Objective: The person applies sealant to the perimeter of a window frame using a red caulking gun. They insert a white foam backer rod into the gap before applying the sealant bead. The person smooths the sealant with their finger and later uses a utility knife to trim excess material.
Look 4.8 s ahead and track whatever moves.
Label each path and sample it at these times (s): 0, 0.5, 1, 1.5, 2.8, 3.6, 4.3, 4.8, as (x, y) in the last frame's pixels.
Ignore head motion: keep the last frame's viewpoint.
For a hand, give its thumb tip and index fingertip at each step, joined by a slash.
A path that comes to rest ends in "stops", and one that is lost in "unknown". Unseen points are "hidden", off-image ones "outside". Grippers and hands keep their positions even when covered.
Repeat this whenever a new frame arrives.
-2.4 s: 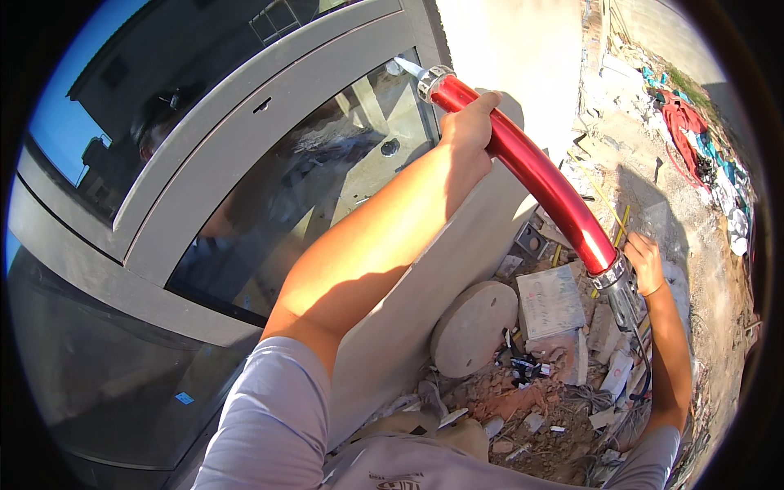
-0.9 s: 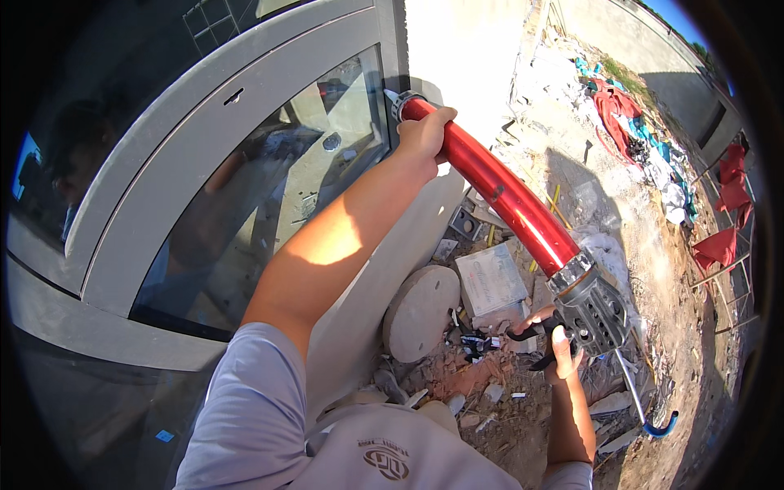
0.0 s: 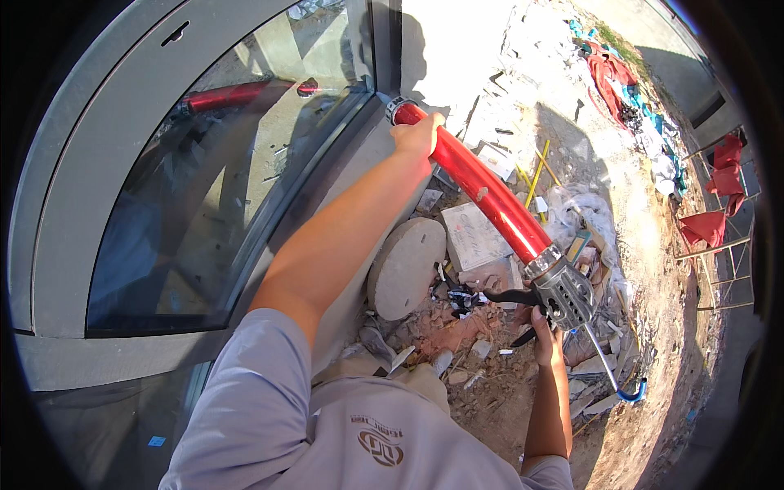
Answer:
red caulking gun: (500, 205) (558, 238) (608, 366) (561, 431) (587, 418) (617, 317) (644, 253) (636, 213)
left hand: (439, 118)/(420, 126) (481, 126)/(483, 134) (538, 252)/(533, 255) (471, 280)/(452, 273) (562, 302)/(544, 309) (586, 174)/(572, 169) (530, 205)/(515, 209) (560, 100)/(549, 101)
right hand: (541, 316)/(523, 306) (644, 399)/(613, 347) (636, 455)/(621, 432) (576, 440)/(560, 440) (606, 428)/(592, 439) (619, 331)/(618, 344) (644, 259)/(649, 272) (641, 220)/(643, 229)

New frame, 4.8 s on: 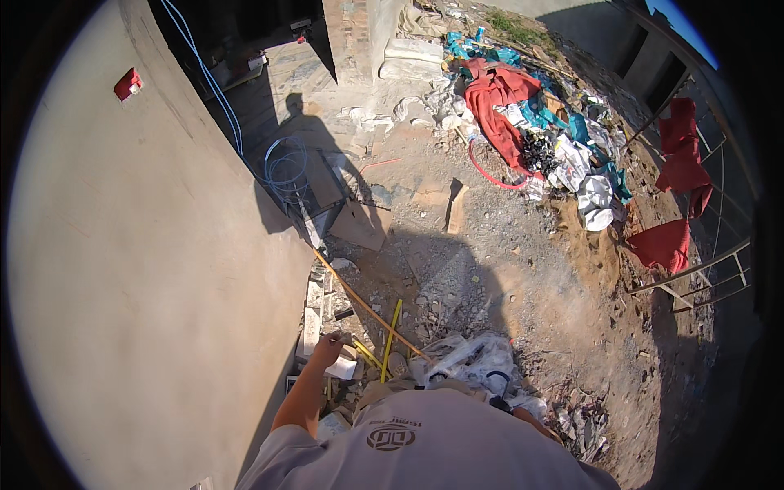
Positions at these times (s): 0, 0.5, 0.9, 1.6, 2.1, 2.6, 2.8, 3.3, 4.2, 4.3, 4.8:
red caulking gun: (497, 402) (499, 330) (507, 255) (473, 151) (420, 105) (368, 65) (343, 48) (324, 53) (311, 41) (312, 41) (299, 15)
left hand: (344, 344)/(337, 340) (338, 266)/(333, 270) (345, 288)/(341, 296) (328, 138)/(325, 143) (316, 171)/(314, 180) (282, 120)/(282, 126) (238, 89)/(239, 95) (263, 94)/(262, 99) (236, 53)/(236, 59) (240, 47)/(242, 53) (290, 8)/(292, 10)
right hand: (498, 417)/(507, 418) (496, 341)/(505, 349) (510, 245)/(521, 260) (474, 153)/(484, 158) (418, 102)/(429, 106) (372, 64)/(377, 65) (349, 44)/(355, 45) (327, 49)/(332, 51) (310, 39)/(316, 40) (311, 39)/(317, 40) (296, 15)/(299, 17)

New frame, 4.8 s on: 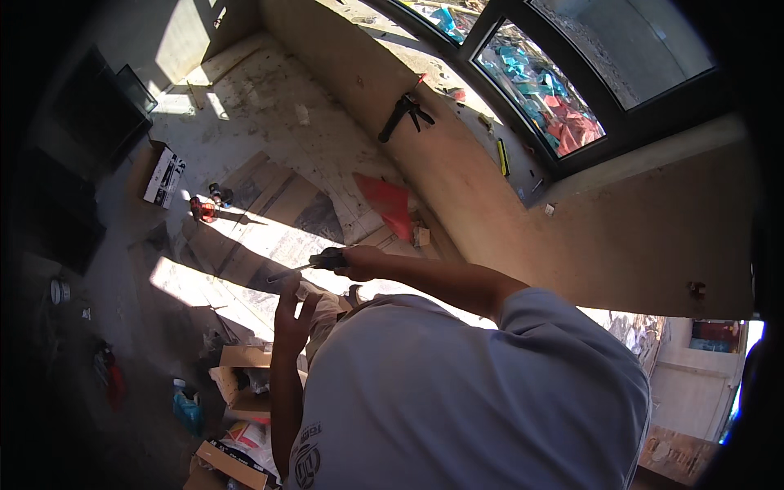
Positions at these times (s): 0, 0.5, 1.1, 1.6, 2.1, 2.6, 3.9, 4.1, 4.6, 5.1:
red caulking gun: (326, 260) (216, 207) (217, 227) (243, 233) (278, 278) (272, 241) (317, 161) (313, 160) (275, 176) (292, 168)
black caulking gun: (403, 109) (403, 109) (405, 115) (351, 120) (338, 117) hidden (411, 119) stops
left hand: (310, 294)/(301, 276) (165, 205)/(177, 216) (143, 258)/(156, 264) (197, 296)/(210, 295) (219, 313)/(233, 319) (182, 280)/(207, 298) (272, 101)/(276, 151) (234, 149)/(248, 216) (217, 304)/(199, 296) (306, 111)/(270, 92)
right hand: (335, 277)/(337, 265) (301, 180)/(311, 171) (428, 98)/(428, 108) (354, 89)/(355, 102) (370, 84)/(364, 97) (400, 97)/(395, 107) (334, 168)/(339, 191) (317, 159)/(313, 180) (267, 141)/(276, 135) (273, 187)/(260, 149)

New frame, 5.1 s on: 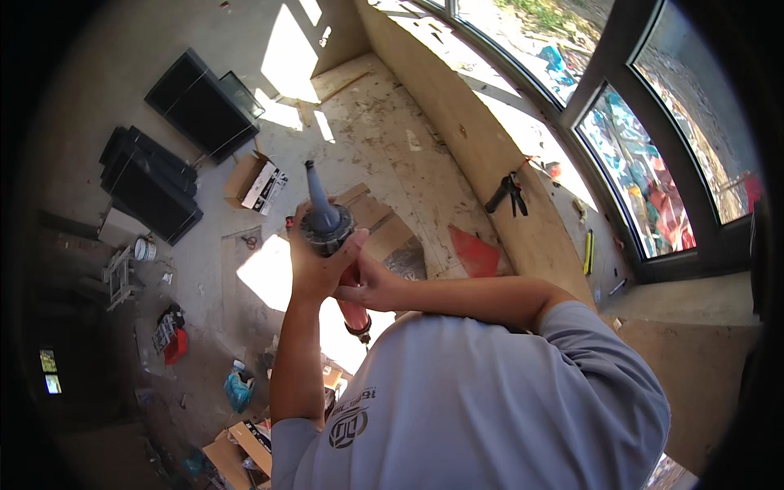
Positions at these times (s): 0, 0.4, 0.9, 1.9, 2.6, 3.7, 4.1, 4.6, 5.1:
red caulking gun: (347, 284) (409, 292) (440, 302) (459, 328) (467, 323) (476, 315) (475, 312) (487, 317) (462, 319)
yellow utility knife: (588, 251) (588, 251) (585, 247) (534, 201) (529, 211) (538, 248) (538, 247) (523, 243) (532, 213)
left hand: (361, 236)/(331, 205) (413, 251)/(396, 233) (446, 272)/(433, 259) (481, 316)/(467, 284) (484, 305)/(466, 280) (490, 297)/(482, 294) (489, 295)/(482, 296) (511, 313)/(498, 306) (468, 311)/(463, 299)
right hand: (330, 296)/(326, 250) (541, 245)/(549, 238) (580, 259)/(585, 258) (553, 210)/(536, 227) (540, 224)/(531, 243) (542, 267)/(529, 229) (542, 267)/(528, 229) (537, 260)/(523, 228) (537, 228)/(526, 204)

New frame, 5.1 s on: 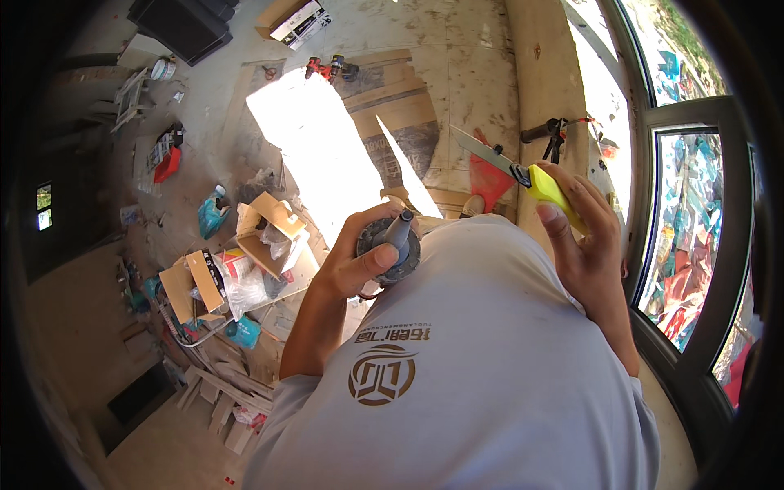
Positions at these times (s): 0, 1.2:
red caulking gun: (385, 255) (402, 264)
yellow utility knife: (543, 185) (555, 200)
left hand: (384, 255)/(409, 228) (396, 270)/(410, 245)
right hand: (538, 206)/(546, 167) (566, 179)/(546, 192)

